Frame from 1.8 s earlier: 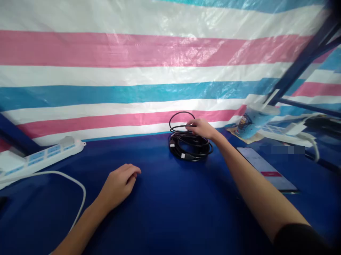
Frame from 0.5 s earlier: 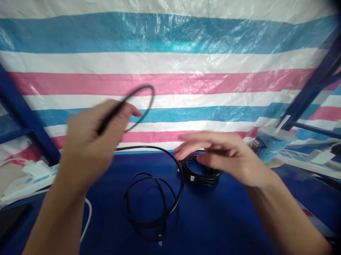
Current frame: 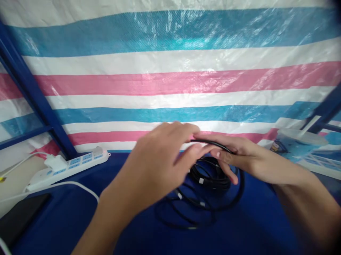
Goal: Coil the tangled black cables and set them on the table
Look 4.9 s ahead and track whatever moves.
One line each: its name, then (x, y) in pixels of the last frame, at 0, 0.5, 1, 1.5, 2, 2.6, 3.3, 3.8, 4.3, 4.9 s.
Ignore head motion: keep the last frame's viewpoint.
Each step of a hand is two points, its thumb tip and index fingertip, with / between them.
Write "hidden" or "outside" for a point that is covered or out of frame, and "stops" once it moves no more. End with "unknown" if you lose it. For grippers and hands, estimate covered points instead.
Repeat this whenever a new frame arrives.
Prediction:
black HDMI cable: (202, 188) (193, 193) (170, 159) (182, 204) (180, 159) (178, 161) (168, 139) (174, 142) (176, 183) (178, 187)
left hand: (203, 151)/(203, 141) (186, 133)/(188, 141) (145, 119)/(147, 116) (206, 179)/(205, 165) (166, 117)/(158, 130) (168, 137)/(171, 134) (137, 113)/(119, 130) (162, 125)/(149, 136) (186, 149)/(192, 153) (187, 164)/(189, 146)
right hand: (208, 152)/(192, 134) (209, 155)/(198, 132) (190, 162)/(181, 152) (181, 154)/(174, 146) (190, 132)/(187, 132) (186, 141)/(181, 130) (215, 113)/(191, 127) (183, 136)/(179, 127) (186, 149)/(178, 136) (184, 149)/(184, 159)

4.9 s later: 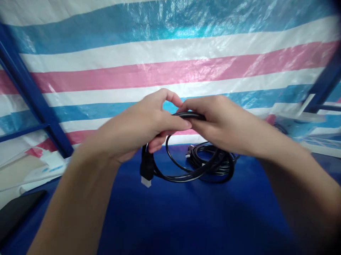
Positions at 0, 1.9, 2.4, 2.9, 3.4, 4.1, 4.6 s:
black HDMI cable: (178, 152) (120, 97) (142, 122) (159, 101) (178, 142) (177, 128) (213, 65)
left hand: (186, 124)/(187, 106) (89, 85)/(77, 86) (127, 90)/(128, 87) unknown
right hand: (182, 116)/(183, 125) (200, 106)/(201, 101) (183, 99)/(168, 109) (170, 101)/(170, 82) (182, 120)/(196, 129) (181, 97)/(195, 104) (239, 53)/(240, 59)

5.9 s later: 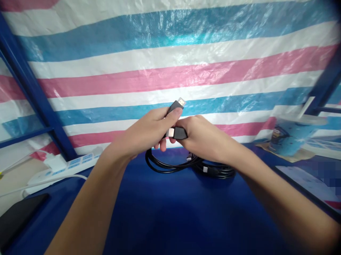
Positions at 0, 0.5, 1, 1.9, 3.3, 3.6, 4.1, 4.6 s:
black HDMI cable: (170, 149) (179, 143) (185, 140) (191, 119) (169, 149) (170, 146) (163, 148) (167, 141)
left hand: (185, 108)/(177, 129) (190, 107)/(181, 115) (189, 128)/(178, 129) (179, 114)/(178, 108) (177, 134)/(176, 132) (181, 129)/(180, 117) (171, 139)/(175, 132) (173, 130)/(171, 126)
right hand: (177, 135)/(168, 146) (182, 123)/(183, 125) (189, 117)/(187, 123) (198, 97)/(199, 104) (177, 130)/(168, 115) (177, 121)/(174, 98) (173, 119)/(171, 121) (191, 98)/(194, 108)

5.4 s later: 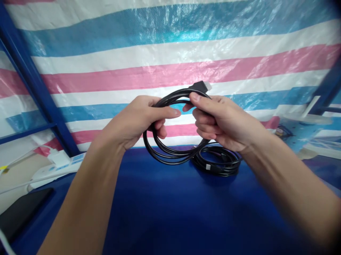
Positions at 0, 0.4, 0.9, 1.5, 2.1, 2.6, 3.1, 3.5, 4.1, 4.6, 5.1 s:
black HDMI cable: (177, 126) (177, 143) (187, 123) (189, 133) (185, 135) (188, 137) (177, 148) (163, 156) (147, 155) stops
left hand: (181, 115)/(170, 120) (190, 132)/(178, 136) (183, 106)/(170, 112) (188, 95)/(182, 114) (201, 113)/(195, 115) (187, 109)/(185, 112) (177, 136)/(177, 126) (162, 151)/(159, 150) (146, 148)/(144, 145) (159, 159)/(161, 161) (166, 185)/(168, 191)
right hand: (185, 96)/(188, 113) (192, 131)/(182, 109) (195, 105)/(202, 113) (192, 113)/(194, 118) (197, 117)/(191, 122) (197, 118)/(189, 121) (181, 131)/(179, 132) (161, 150)/(164, 148) (160, 141)/(160, 138) (207, 164)/(216, 171) (217, 161)/(211, 151)

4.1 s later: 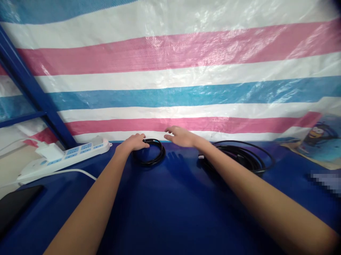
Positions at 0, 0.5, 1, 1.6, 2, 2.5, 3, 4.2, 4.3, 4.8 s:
black HDMI cable: (237, 157) (237, 157) (236, 168) (236, 166) (242, 158) (246, 164) (236, 207) (166, 208) (169, 207) (195, 203)
left hand: (148, 144)/(146, 140) (163, 163)/(166, 163) (171, 197)/(173, 203) (179, 211)/(179, 216) (179, 211)/(179, 218) (175, 202)/(180, 204) (205, 212)/(193, 167) (165, 175)/(170, 181) (167, 178)/(172, 183) (184, 196)/(175, 185)
right hand: (165, 137)/(165, 133) (225, 172)/(234, 180) (239, 169)/(229, 154) (255, 154)/(252, 154) (263, 144)/(260, 145) (274, 152)/(269, 138) (243, 216)/(233, 205) outside outside (227, 208)/(231, 232)

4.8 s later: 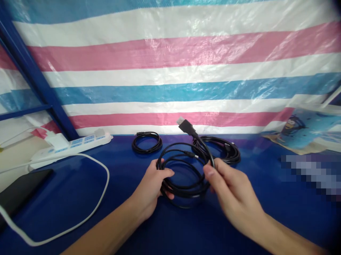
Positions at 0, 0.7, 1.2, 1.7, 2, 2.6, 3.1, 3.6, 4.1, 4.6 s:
black HDMI cable: (184, 170) (207, 192) (205, 194) (192, 173) (200, 171) (195, 165) (208, 169) (210, 184) (200, 182) (200, 180)
left hand: (176, 169)/(170, 163) (181, 184)/(186, 178) (180, 163)/(186, 178) (155, 143)/(161, 157) (176, 172)/(182, 177) (167, 154)/(178, 171) (190, 176)/(193, 178) (226, 205)/(215, 206) (178, 158)/(179, 175) (205, 218)/(187, 214)
right hand: (205, 166)/(208, 184) (206, 152)/(199, 161) (199, 159)/(196, 167) (190, 191)/(183, 200) (218, 149)/(206, 161) (210, 211)/(181, 172) (221, 160)/(227, 190) (196, 224)/(190, 216) (199, 172)/(197, 181) (195, 186)/(195, 189)

